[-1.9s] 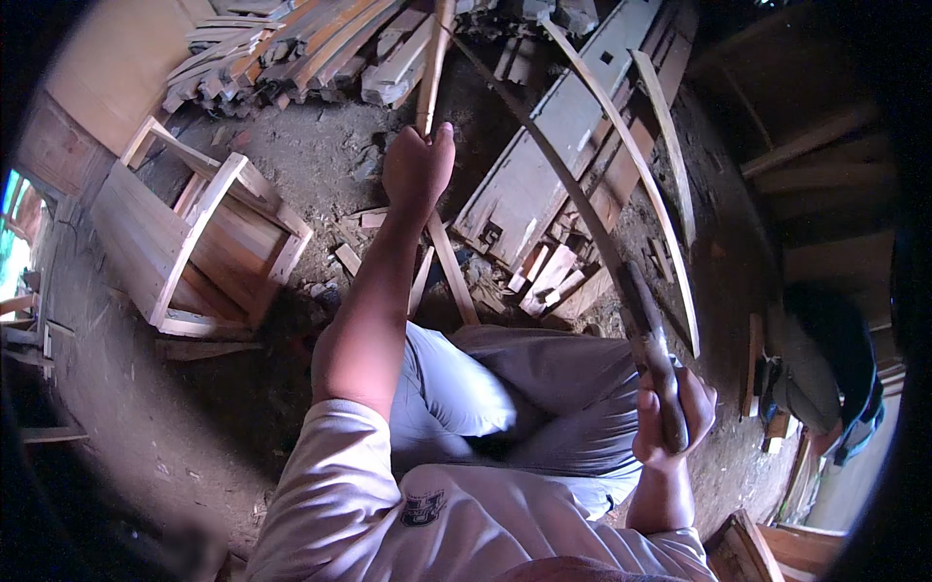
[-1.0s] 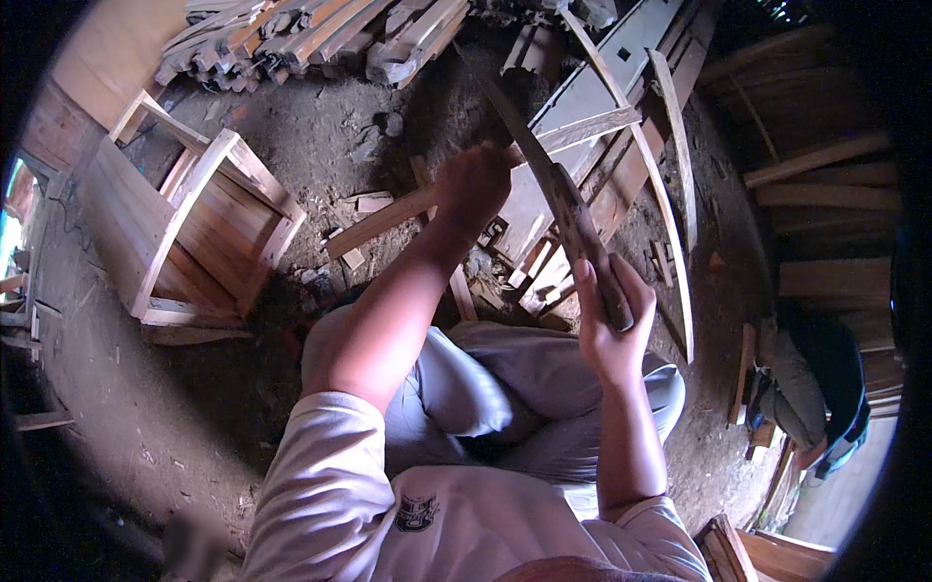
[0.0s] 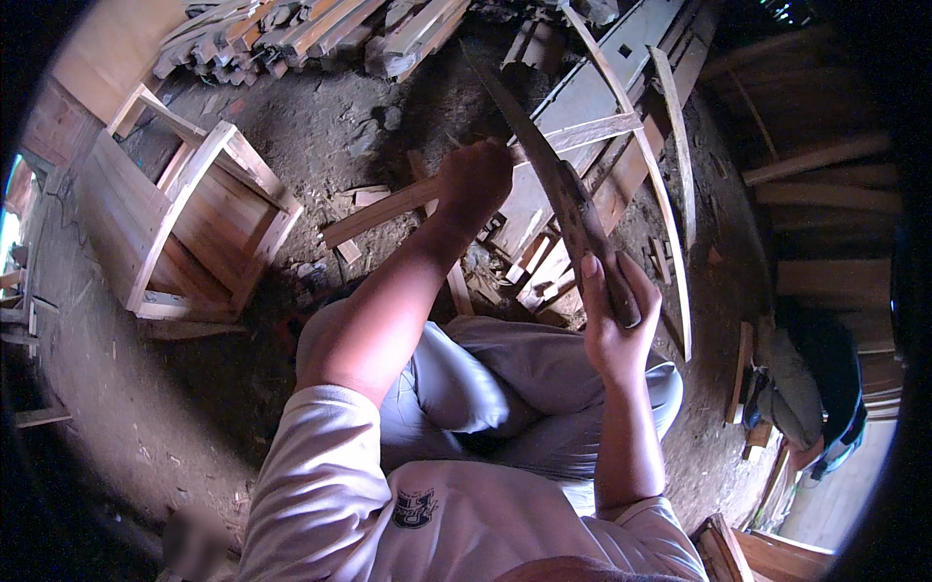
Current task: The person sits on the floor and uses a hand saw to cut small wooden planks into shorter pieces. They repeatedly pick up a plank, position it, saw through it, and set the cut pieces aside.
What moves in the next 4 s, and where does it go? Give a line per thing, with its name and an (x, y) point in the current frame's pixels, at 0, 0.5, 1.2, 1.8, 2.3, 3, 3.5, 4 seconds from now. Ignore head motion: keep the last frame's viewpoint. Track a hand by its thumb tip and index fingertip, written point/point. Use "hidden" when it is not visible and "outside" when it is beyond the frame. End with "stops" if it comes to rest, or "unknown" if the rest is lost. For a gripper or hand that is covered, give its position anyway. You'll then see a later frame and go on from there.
hand saw with wooden handle: (553, 178) (560, 180) (603, 245) (575, 220) stops
longer pale wooden plank: (488, 172) (493, 167) (456, 112) (535, 211) (548, 243) (569, 236) (432, 238) (554, 185)
shorter pale wooden plank: hidden hidden hidden hidden hidden hidden (668, 268) (590, 213)
left hand: (496, 161)/(489, 162) (499, 157)/(490, 161) (453, 134)/(433, 146) (540, 213)/(527, 210) (553, 241)/(551, 236) (563, 241)/(554, 229) (518, 230)/(511, 228) (583, 184)/(568, 200)
right hand: (590, 261)/(592, 280) (587, 272)/(590, 279) (602, 359)/(617, 357) (576, 289)/(600, 246) (600, 269)/(605, 261) (606, 260)/(608, 256) (610, 269)/(616, 257) (575, 230)/(590, 204)

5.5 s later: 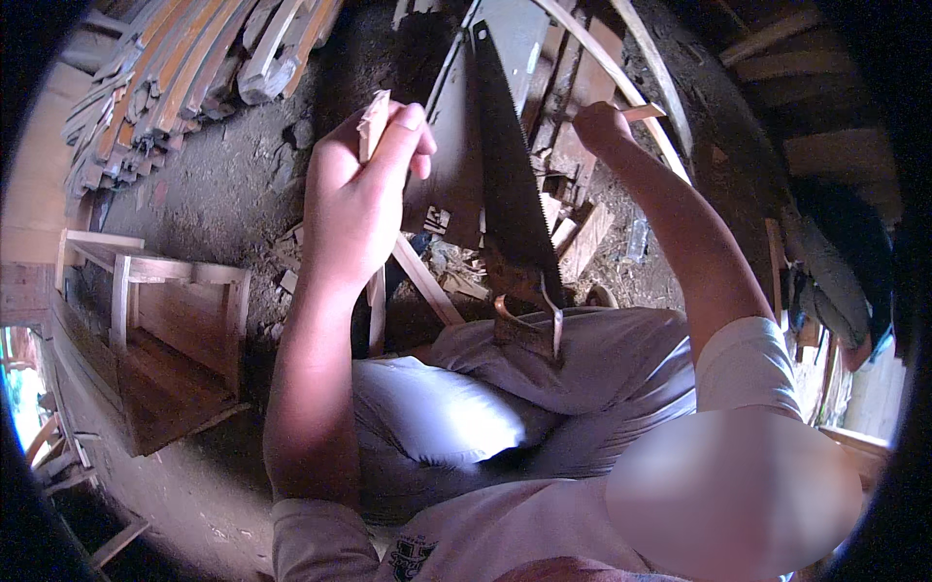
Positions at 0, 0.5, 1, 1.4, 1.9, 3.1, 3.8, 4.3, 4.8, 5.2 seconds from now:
hand saw with wooden handle: (513, 196) (513, 196) (513, 196) (513, 196) (509, 197) (694, 178) (537, 77) (526, 85) (529, 81) (558, 137)
longer pale wooden plank: (373, 131) (382, 129) (457, 171) (480, 177) (413, 162) hidden hidden hidden (406, 221) (405, 229)
shorter pale wooden plank: (623, 115) (633, 139) (580, 123) (521, 191) (434, 191) (470, 103) (450, 127) (455, 132) (456, 133) (454, 142)
left hand: (412, 114)/(424, 154) (424, 114)/(432, 157) (509, 161)/(506, 156) (520, 182)/(511, 174) (439, 154)/(431, 158) (489, 112)/(479, 74) (458, 138)/(458, 107) (467, 131)/(471, 107) (471, 129)/(468, 107) (481, 131)/(471, 118)
right hand: (583, 128)/(590, 128) (584, 149)/(587, 146) (589, 124)/(581, 130) (540, 166)/(537, 170) (506, 283)/(533, 261) (734, 269)/(724, 263) (575, 129)/(567, 142) (567, 136)/(558, 147) (572, 135)/(563, 149) (607, 195)/(609, 208)

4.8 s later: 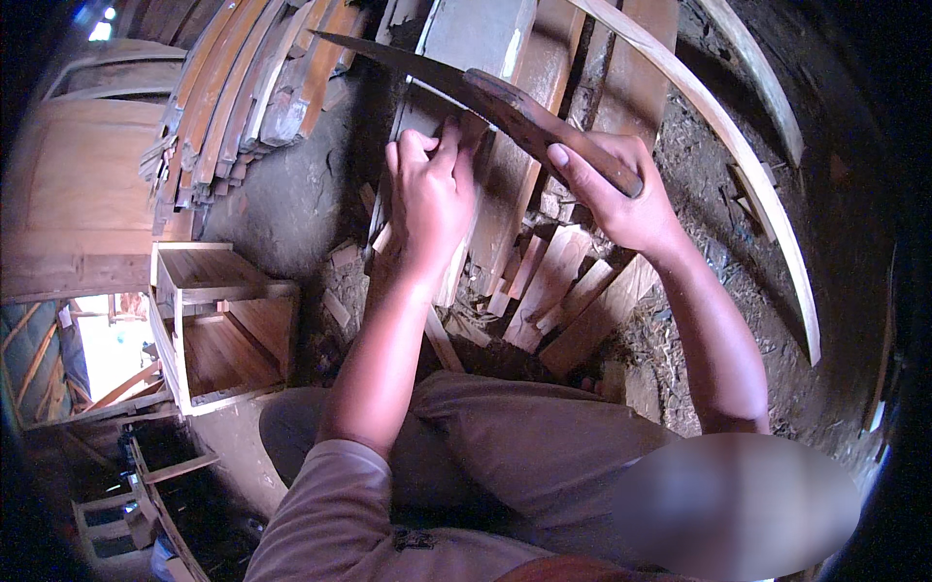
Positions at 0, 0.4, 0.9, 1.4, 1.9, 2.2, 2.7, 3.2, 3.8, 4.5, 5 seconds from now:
hand saw with wooden handle: (473, 93) (554, 158) (487, 88) (455, 86) (467, 93) (513, 124) (672, 213) (467, 87) (478, 92) (789, 205) (198, 146)
shorter pale wooden plank: (441, 163) (439, 174) (438, 176) (439, 176) (443, 176) (450, 180) (431, 171) (446, 174) (445, 175) (430, 165) (286, 303)
left hand: (460, 155)/(454, 128) (472, 156)/(459, 141) (467, 155)/(458, 129) (458, 164)/(447, 146) (462, 160)/(451, 147) (470, 158)/(464, 151) (459, 141)/(443, 135) (469, 159)/(452, 144) (467, 155)/(454, 143) (465, 163)/(439, 139) (312, 297)/(280, 258)
right hand: (554, 159)/(559, 177) (629, 245)/(640, 260) (552, 143)/(556, 161) (523, 138)/(526, 151) (530, 160)/(537, 170) (572, 199)/(579, 216) (748, 402)/(745, 348) (538, 147)/(538, 157) (548, 161)/(557, 180) (807, 444)/(787, 437) (265, 243)/(331, 210)

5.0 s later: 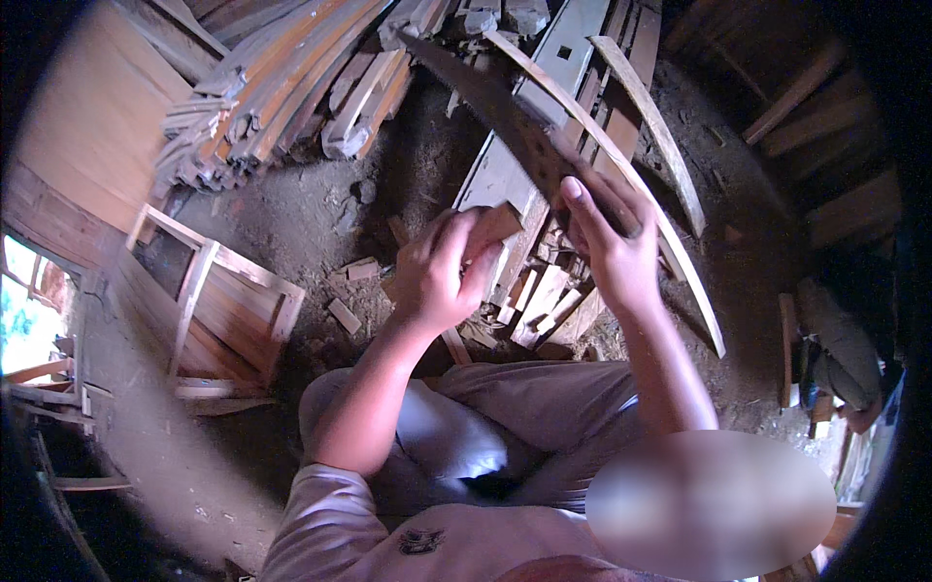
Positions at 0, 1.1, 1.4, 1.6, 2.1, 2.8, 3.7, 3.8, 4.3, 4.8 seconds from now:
hand saw with wooden handle: (524, 134) (557, 176) (516, 184) (498, 196) (493, 189) (601, 198) (656, 215) (649, 213) (639, 177) (641, 169)
longer pale wooden plank: hidden hidden (442, 263) (429, 294) (425, 303) (425, 303) (425, 303) (432, 305) (451, 215) (487, 221)
shorter pale wooden plank: (463, 244) (474, 269) (490, 276) (499, 285) (512, 294) (551, 212) (591, 197) (592, 197) (592, 204) (590, 210)
left hand: (494, 242)/(481, 213) (516, 270)/(495, 246) (527, 287)/(507, 258) (536, 295)/(514, 267) (549, 305)/(525, 276) (381, 236)/(378, 241) (389, 309)/(392, 307) (401, 318)/(401, 315) (426, 219)/(450, 225) (463, 225)/(492, 229)
right hand: (563, 190)/(559, 194) (568, 208)/(566, 207) (549, 225)/(548, 238) (544, 230)/(537, 227) (555, 232)/(553, 222) (613, 193)/(615, 208) (667, 185)/(667, 202) (662, 182)/(663, 202) (652, 188)/(655, 202) (649, 188)/(652, 195)

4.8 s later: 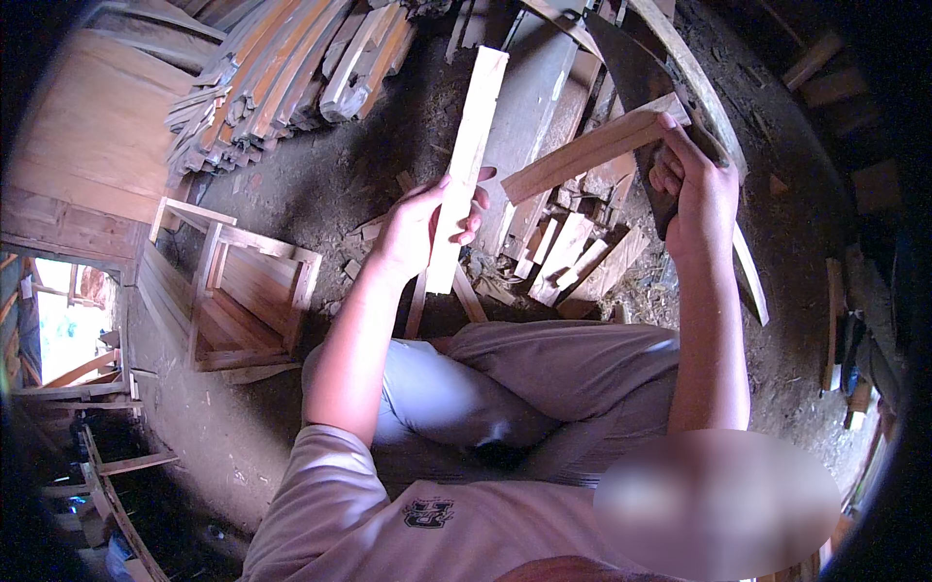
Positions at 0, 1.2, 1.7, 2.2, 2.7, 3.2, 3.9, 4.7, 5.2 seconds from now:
hand saw with wooden handle: (652, 95) (560, 110) (557, 114) (558, 107) (564, 102) (566, 104) (551, 98) (561, 104) (569, 107)
longer pale wooden plank: (466, 167) (505, 171) (489, 177) (461, 176) (479, 186) (492, 197) (521, 219) (534, 212) (537, 215)
shorter pale wooden plank: (594, 147) (539, 220) (551, 219) (547, 184) (551, 128) (561, 204) (534, 222) (537, 213) (540, 216)
left hand: (450, 175)/(489, 176) (492, 178)/(522, 178) (482, 173)/(513, 170) (497, 200)/(484, 158) (498, 224)/(505, 156) (476, 181)/(525, 183) (522, 209)/(552, 237) (524, 232)/(525, 233) (531, 246)/(530, 232)
right hand: (664, 117)/(670, 127) (580, 149)/(577, 154) (595, 147)/(591, 150) (624, 127)/(617, 140) (648, 127)/(637, 133) (613, 137)/(607, 145) (583, 142)/(584, 142) (544, 172)/(566, 167) (553, 169)/(575, 168)

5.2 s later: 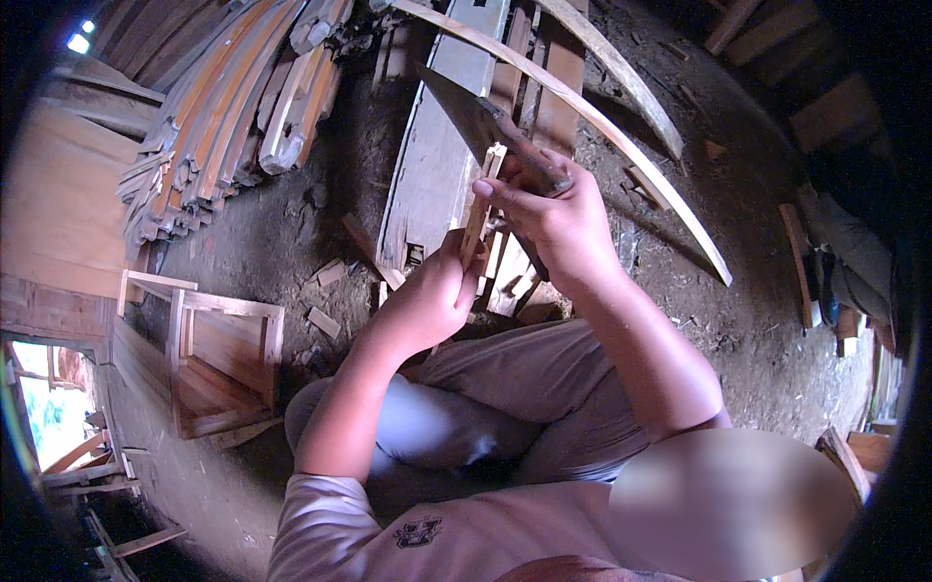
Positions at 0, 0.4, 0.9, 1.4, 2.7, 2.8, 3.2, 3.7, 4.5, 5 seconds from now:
hand saw with wooden handle: (484, 124) (485, 131) (444, 163) (426, 226) (444, 204) (428, 205) (425, 211) (426, 202) (401, 192) (380, 207)
longer pale wooden plank: (469, 233) (417, 233) (341, 218) (362, 234) (389, 226) (381, 239) (400, 264) (407, 291) (373, 244) (362, 258)
shorter pale wooden plank: (476, 233) (417, 226) (336, 215) (355, 231) (384, 224) (376, 238) (397, 264) (404, 291) (371, 247) (360, 262)
left hand: (475, 263)/(472, 250) (425, 228)/(432, 225) (335, 204)/(353, 190) (366, 223)/(384, 211) (333, 226)/(313, 203) (329, 232)/(276, 204) (405, 297)/(395, 249) (409, 307)/(392, 280) (395, 228)/(370, 219) (379, 237)/(373, 226)
right hand: (477, 186)/(500, 181) (480, 182)/(492, 179) (433, 265)/(454, 224) (438, 291)/(448, 247) (452, 257)/(454, 241) (448, 265)/(451, 247) (447, 271)/(447, 248) (452, 233)/(459, 221) (445, 214)/(460, 186) (418, 221)/(416, 200)

